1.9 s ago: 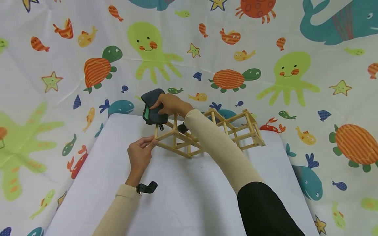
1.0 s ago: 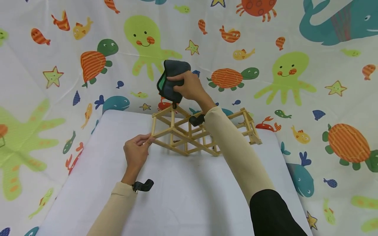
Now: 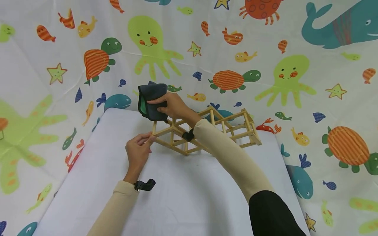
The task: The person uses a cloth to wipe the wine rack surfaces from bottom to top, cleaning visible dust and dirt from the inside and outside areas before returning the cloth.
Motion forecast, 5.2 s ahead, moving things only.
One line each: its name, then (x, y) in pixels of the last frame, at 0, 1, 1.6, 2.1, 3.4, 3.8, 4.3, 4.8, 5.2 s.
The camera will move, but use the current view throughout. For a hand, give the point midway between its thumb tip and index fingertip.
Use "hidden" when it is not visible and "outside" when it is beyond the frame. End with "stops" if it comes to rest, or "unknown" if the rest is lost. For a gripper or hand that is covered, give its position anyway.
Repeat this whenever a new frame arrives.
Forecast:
dark gray and green cloth: (152, 101) (147, 121) (147, 115) (155, 113) (181, 114) (214, 107) (257, 110) (252, 112) (245, 113)
left hand: (149, 135) (149, 142) (149, 142) (149, 141) (150, 140) (150, 141) (164, 130) (176, 122) (168, 119)
right hand: (148, 106) (147, 128) (143, 123) (151, 122) (179, 118) (207, 113) (249, 112) (245, 111) (242, 112)

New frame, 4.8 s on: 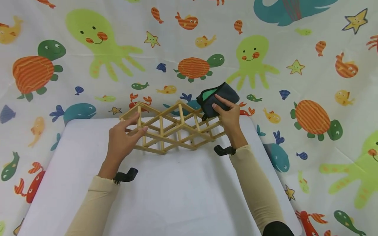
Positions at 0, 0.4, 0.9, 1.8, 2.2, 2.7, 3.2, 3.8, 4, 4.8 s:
dark gray and green cloth: (217, 100) (210, 102) (232, 104) (219, 114) (213, 122) (227, 109) (241, 109) (202, 96) (198, 104) (197, 103)
left hand: (138, 120) (129, 118) (131, 121) stops
right hand: (210, 99) (206, 102) (225, 105) (212, 121) (207, 124) (218, 113) (234, 105) (196, 101) (193, 110) (193, 106)

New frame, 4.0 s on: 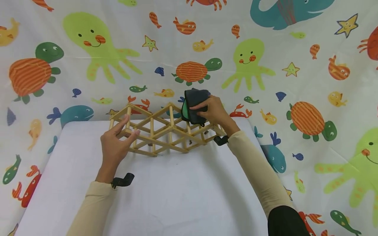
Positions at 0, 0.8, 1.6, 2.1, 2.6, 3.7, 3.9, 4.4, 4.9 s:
dark gray and green cloth: (196, 106) (195, 105) (196, 90) (184, 113) (194, 97) (191, 100) (187, 108) (188, 108) (164, 95)
right hand: (190, 111) (191, 108) (190, 99) (178, 119) (184, 100) (184, 101) (179, 110) (181, 108) (160, 101)

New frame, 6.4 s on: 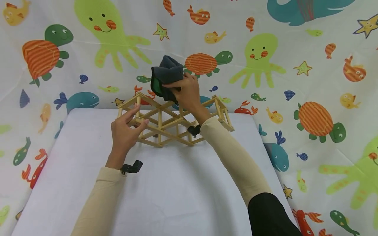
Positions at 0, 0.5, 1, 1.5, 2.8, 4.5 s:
dark gray and green cloth: (167, 78) (169, 77) (151, 106) (161, 82) (122, 84) (118, 106)
left hand: (140, 112) (140, 112) (140, 113) (141, 114) (114, 129) (117, 133)
right hand: (160, 90) (162, 86) (146, 110) (153, 86) (117, 91) (118, 104)

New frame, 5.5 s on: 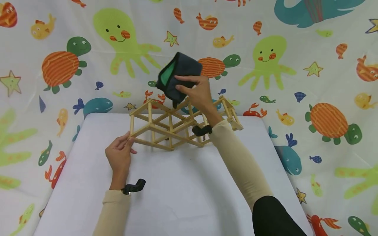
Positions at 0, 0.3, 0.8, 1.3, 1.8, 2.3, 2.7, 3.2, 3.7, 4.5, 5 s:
dark gray and green cloth: (178, 77) (207, 89) (187, 120) (184, 122) (184, 121) (191, 120) (209, 103) (244, 99) (224, 120) (210, 126) (213, 119)
right hand: (172, 82) (199, 93) (184, 125) (178, 119) (179, 119) (190, 119) (206, 101) (242, 100) (224, 124) (207, 122) (210, 117)

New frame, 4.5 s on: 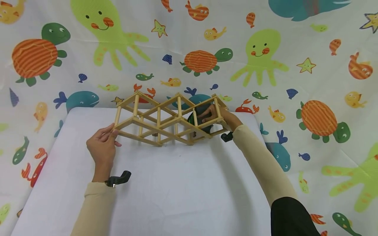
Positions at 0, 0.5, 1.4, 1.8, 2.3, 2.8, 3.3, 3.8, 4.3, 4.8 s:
dark gray and green cloth: (201, 123) (203, 116) (226, 114) (237, 88) (222, 106) (226, 112) (230, 125) (232, 125) (246, 120) (248, 121)
wooden lattice wine rack: (175, 119) (176, 120) (178, 121) (178, 120) (178, 120) (181, 121) (181, 119) (186, 116) (194, 116) (193, 115)
left hand: (111, 126) (110, 126) (113, 126) (113, 127) (124, 121) (139, 114) (142, 109) (153, 95) (163, 93) (188, 109)
right hand: (197, 119) (201, 114) (230, 106) (239, 88) (222, 104) (224, 111) (227, 125) (226, 125) (242, 118) (245, 122)

